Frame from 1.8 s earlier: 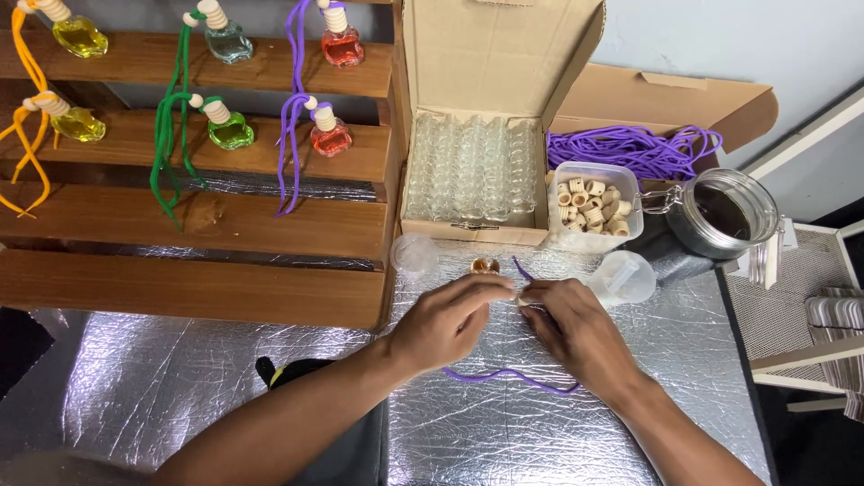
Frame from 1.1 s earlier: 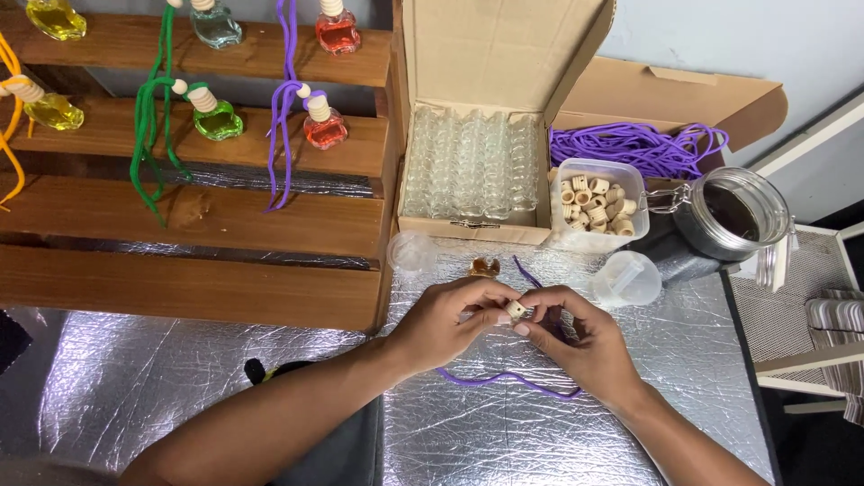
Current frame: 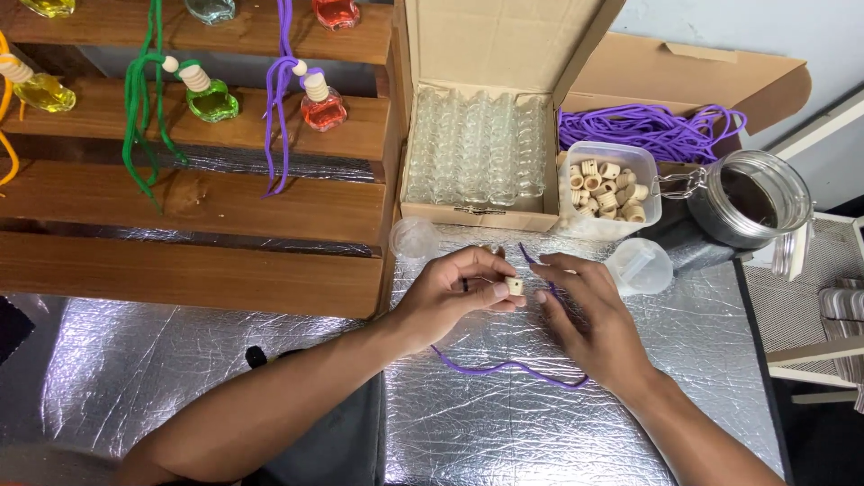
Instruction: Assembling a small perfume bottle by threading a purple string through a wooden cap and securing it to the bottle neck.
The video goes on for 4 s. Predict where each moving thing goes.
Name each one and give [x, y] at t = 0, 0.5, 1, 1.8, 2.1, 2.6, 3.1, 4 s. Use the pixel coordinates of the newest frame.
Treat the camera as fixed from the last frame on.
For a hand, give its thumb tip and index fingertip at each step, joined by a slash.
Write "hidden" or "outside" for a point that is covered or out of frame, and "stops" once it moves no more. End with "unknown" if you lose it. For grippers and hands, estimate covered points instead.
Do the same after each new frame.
small wooden cap: [514, 286] [509, 278] [508, 284] [515, 296] [514, 297] [514, 299] [515, 299] [520, 315]
purple string: [562, 383] [567, 397] [569, 400] stops
left hand: [507, 290]/[515, 275] [502, 283]/[509, 267] [502, 291]/[509, 274] [510, 300]/[519, 287] [509, 300]/[518, 287] [511, 305]/[519, 290] [512, 310]/[521, 290] [515, 331]/[523, 307]
right hand: [540, 295]/[532, 268] [535, 297]/[538, 288] [547, 301]/[544, 281] [544, 314]/[544, 302] [544, 315]/[545, 302] [542, 315]/[542, 300] [542, 315]/[543, 300] [531, 314]/[517, 304]

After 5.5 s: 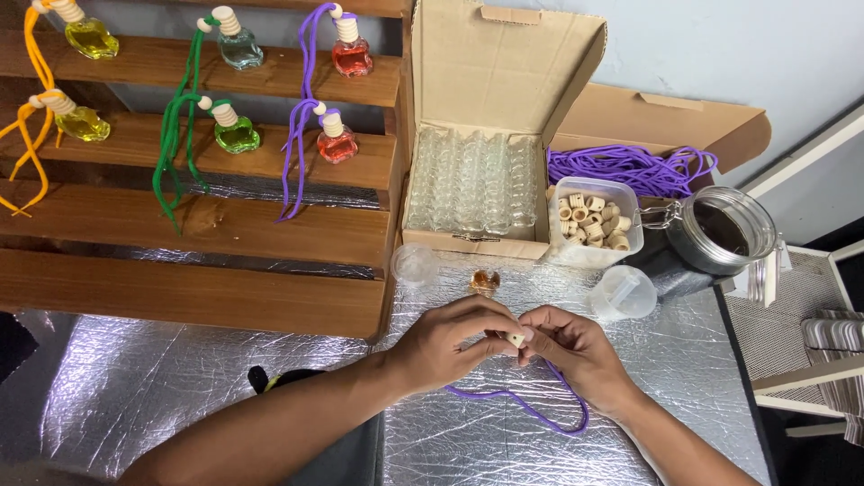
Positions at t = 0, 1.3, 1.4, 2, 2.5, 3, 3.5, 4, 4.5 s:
small wooden cap: [516, 339] [519, 348] [519, 348] [513, 317] [512, 321] [515, 332] [521, 324] stops
purple string: [562, 429] [564, 432] [564, 433] [561, 424] [561, 423] [562, 426] [564, 417] stops
left hand: [510, 354]/[519, 331] [513, 360]/[521, 337] [511, 358]/[521, 335] [505, 330]/[504, 309] [500, 322]/[504, 312] [505, 332]/[505, 323] [498, 327]/[497, 321] [505, 333]/[510, 324] [505, 330]/[513, 321]
right hand: [526, 338]/[510, 333] [523, 346]/[513, 351] [522, 346]/[512, 351] [530, 330]/[526, 305] [529, 339]/[529, 313] [515, 356]/[517, 325] [524, 344]/[522, 315] stops

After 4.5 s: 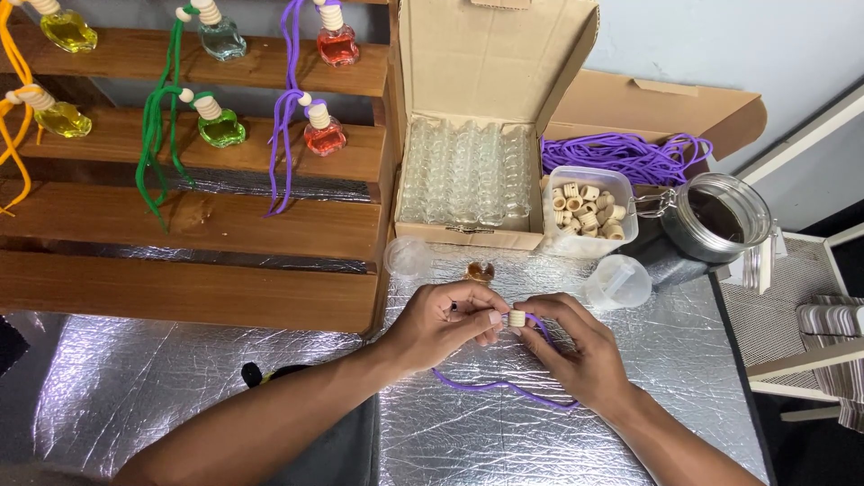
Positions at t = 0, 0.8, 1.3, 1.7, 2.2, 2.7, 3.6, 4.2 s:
purple string: [563, 404] [566, 390] [565, 383] [564, 379] [562, 376] stops
right hand: [519, 338]/[521, 309] [526, 328]/[525, 299] stops

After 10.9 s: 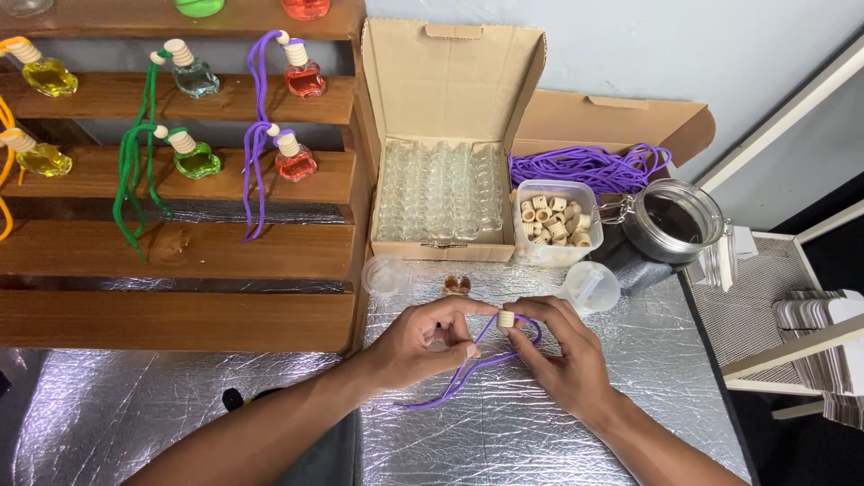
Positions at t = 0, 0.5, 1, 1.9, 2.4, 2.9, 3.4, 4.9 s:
left hand: [475, 352]/[493, 314] [473, 337]/[485, 330] [476, 343]/[488, 321] stops

